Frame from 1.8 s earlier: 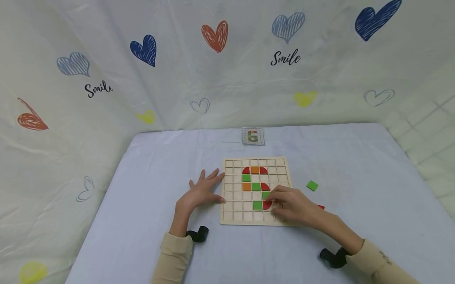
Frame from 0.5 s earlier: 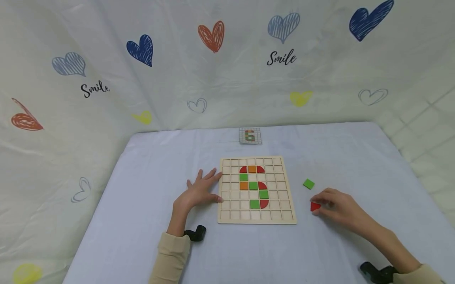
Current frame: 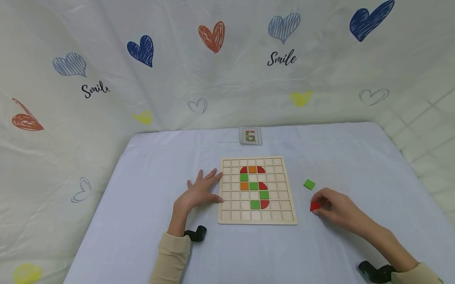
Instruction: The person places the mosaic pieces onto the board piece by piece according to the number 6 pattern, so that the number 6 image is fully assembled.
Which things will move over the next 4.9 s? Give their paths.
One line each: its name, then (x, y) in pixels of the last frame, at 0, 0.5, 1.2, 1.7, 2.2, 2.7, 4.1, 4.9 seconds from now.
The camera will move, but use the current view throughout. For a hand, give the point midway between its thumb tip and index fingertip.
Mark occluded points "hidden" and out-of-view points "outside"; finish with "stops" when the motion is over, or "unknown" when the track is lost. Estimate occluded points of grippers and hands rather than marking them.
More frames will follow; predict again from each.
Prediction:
red quarter-circle mosaic piece: (315, 206) (313, 209) (310, 209) (304, 207) (290, 200) (275, 197) (246, 203) (244, 203)
right hand: (320, 209) (319, 211) (315, 214) (308, 209) (292, 205) (277, 203) (248, 202) (247, 206)

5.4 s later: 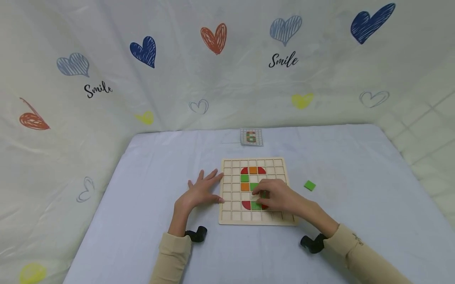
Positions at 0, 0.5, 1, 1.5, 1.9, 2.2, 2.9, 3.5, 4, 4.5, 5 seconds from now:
green square mosaic piece: (310, 185) (310, 186) (309, 187) (310, 186) (313, 188) (315, 188) (306, 190) (292, 187) (277, 188) (263, 192) (250, 195)
right hand: (261, 200) (290, 193) (314, 190) (318, 188) (319, 189) (319, 190) (310, 192) (298, 189) (284, 191) (269, 194) (256, 196)

